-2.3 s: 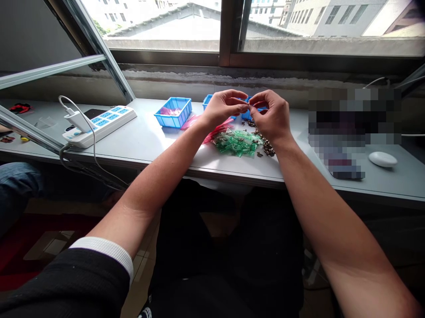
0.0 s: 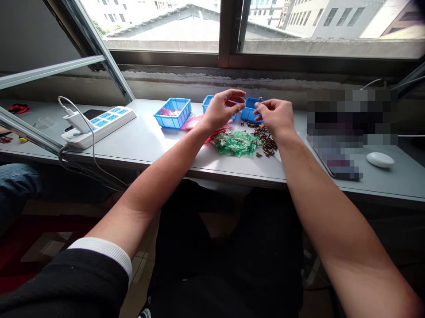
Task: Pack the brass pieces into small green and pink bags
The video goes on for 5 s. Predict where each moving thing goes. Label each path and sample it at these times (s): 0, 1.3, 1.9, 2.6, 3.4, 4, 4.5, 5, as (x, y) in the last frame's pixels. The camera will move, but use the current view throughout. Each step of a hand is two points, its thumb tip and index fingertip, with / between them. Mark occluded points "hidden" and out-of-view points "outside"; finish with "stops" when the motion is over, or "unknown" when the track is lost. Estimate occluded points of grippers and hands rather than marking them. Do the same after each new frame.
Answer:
left hand: (247, 109)/(247, 98) (244, 105)/(246, 102) (250, 103)/(247, 110) (250, 114)/(247, 105) (248, 111)/(246, 103) (244, 114)/(245, 111) (241, 109)/(244, 106) (244, 111)/(244, 112)
right hand: (252, 103)/(254, 109) (253, 121)/(243, 120) (242, 108)/(244, 101) (243, 107)/(245, 105) (239, 114)/(242, 108) (240, 111)/(243, 111) (247, 124)/(244, 121) (242, 112)/(245, 111)

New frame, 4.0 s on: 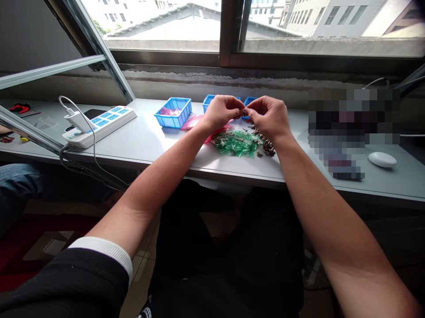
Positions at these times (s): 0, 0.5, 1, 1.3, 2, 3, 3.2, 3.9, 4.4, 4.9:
left hand: (245, 114)/(246, 110) (242, 109)/(245, 105) (245, 111)/(245, 112) (246, 112)/(249, 112) (245, 111)/(248, 107) (243, 115)/(248, 110) (245, 115)/(248, 109) (253, 112)/(247, 114) (248, 116)/(246, 112) (243, 109)/(247, 99)
right hand: (241, 111)/(243, 110) (248, 123)/(244, 120) (242, 111)/(245, 111) (247, 106)/(252, 104) (242, 110)/(247, 107) (244, 110)/(249, 110) (247, 113)/(248, 112) (244, 114)/(245, 112) (242, 112)/(247, 111) (253, 96)/(258, 100)

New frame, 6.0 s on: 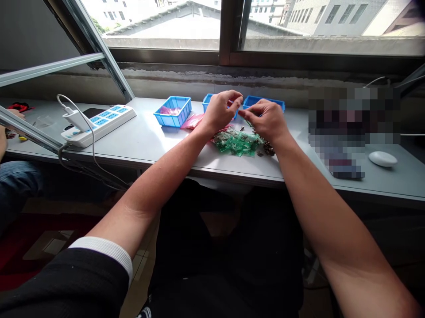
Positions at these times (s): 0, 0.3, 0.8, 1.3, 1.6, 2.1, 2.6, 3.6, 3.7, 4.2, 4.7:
small green plastic bag: (248, 123) (257, 110) (252, 97) (248, 104) (250, 100) (249, 100) (242, 104) (251, 103) (249, 99) (233, 92) (225, 104)
left hand: (240, 101)/(243, 102) (253, 111)/(255, 103) (249, 106)/(247, 96) (238, 109)/(246, 106) (241, 108)/(245, 96) (241, 107)/(245, 107) (254, 102)/(248, 108) (244, 102)/(246, 104) (249, 101)/(247, 106) (231, 93)/(230, 82) (225, 109)/(231, 103)
right hand: (231, 111)/(243, 120) (252, 87)/(255, 107) (245, 104)/(257, 98) (251, 100)/(255, 102) (248, 106)/(257, 100) (250, 101)/(252, 106) (249, 101)/(252, 103) (252, 104)/(250, 103) (251, 103)/(249, 102) (255, 98)/(253, 99) (257, 99)/(254, 101)

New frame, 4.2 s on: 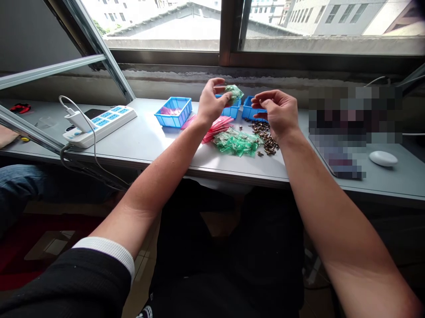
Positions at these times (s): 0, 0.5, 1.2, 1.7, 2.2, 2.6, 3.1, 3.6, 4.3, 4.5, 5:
small green plastic bag: (234, 93) (226, 105) (227, 103) hidden hidden hidden hidden hidden hidden hidden hidden
left hand: (232, 94)/(230, 83) (225, 109)/(231, 104) (228, 114)/(225, 106) (244, 105)/(247, 105) (256, 103)/(252, 108) (244, 108)/(249, 104) (256, 103)/(250, 109) (244, 113)/(249, 107) (254, 103)/(248, 110) (258, 109)/(250, 115) (245, 119)/(248, 112)
right hand: (255, 98)/(253, 100) (257, 100)/(255, 101) (252, 126)/(246, 122) (246, 113)/(247, 109) (243, 107)/(247, 103) (243, 110)/(248, 105) (247, 110)/(249, 107) (244, 105)/(250, 108) (246, 107)/(250, 106) (247, 110)/(251, 108) (242, 110)/(250, 111)

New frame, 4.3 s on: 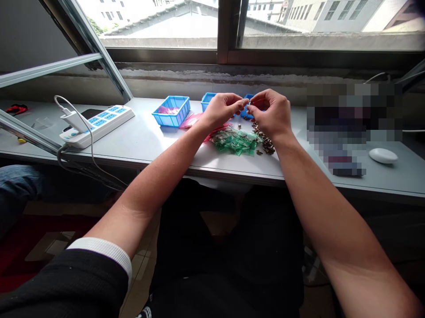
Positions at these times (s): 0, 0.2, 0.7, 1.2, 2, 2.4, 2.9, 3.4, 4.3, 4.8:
left hand: (252, 101)/(246, 108) (256, 107)/(248, 113) (243, 117)/(246, 110) (244, 113)/(246, 109) (249, 110)/(247, 109) (243, 115)/(247, 109) (239, 119)/(247, 118) (237, 116)/(245, 115) (244, 109)/(246, 101) (242, 111)/(246, 108)
right hand: (244, 105)/(248, 104) (245, 108)/(249, 107) (240, 108)/(248, 109) (241, 112)/(246, 108) (242, 107)/(247, 106) (242, 105)/(249, 107) (255, 108)/(256, 106) (243, 122)/(243, 121) (248, 111)/(244, 104) (245, 110)/(244, 108)

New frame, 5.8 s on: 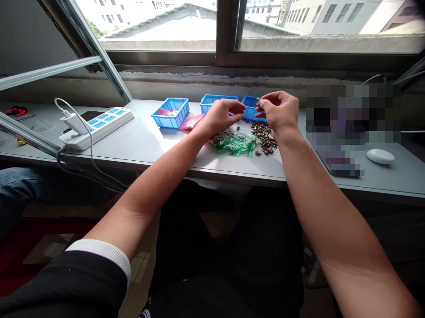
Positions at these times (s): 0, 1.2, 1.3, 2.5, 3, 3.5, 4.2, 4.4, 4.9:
left hand: (242, 119)/(247, 113) (238, 114)/(246, 103) (239, 114)/(247, 103) (240, 113)/(245, 109) (243, 116)/(246, 108) (249, 109)/(244, 115) (242, 115)/(246, 107) (246, 110)/(243, 115) (244, 115)/(246, 106)
right hand: (255, 98)/(257, 101) (247, 110)/(248, 110) (243, 111)/(245, 112) (237, 107)/(246, 109) (237, 115)/(245, 111) (236, 112)/(246, 109) (239, 117)/(241, 110) (242, 114)/(245, 111) (238, 112)/(245, 112)

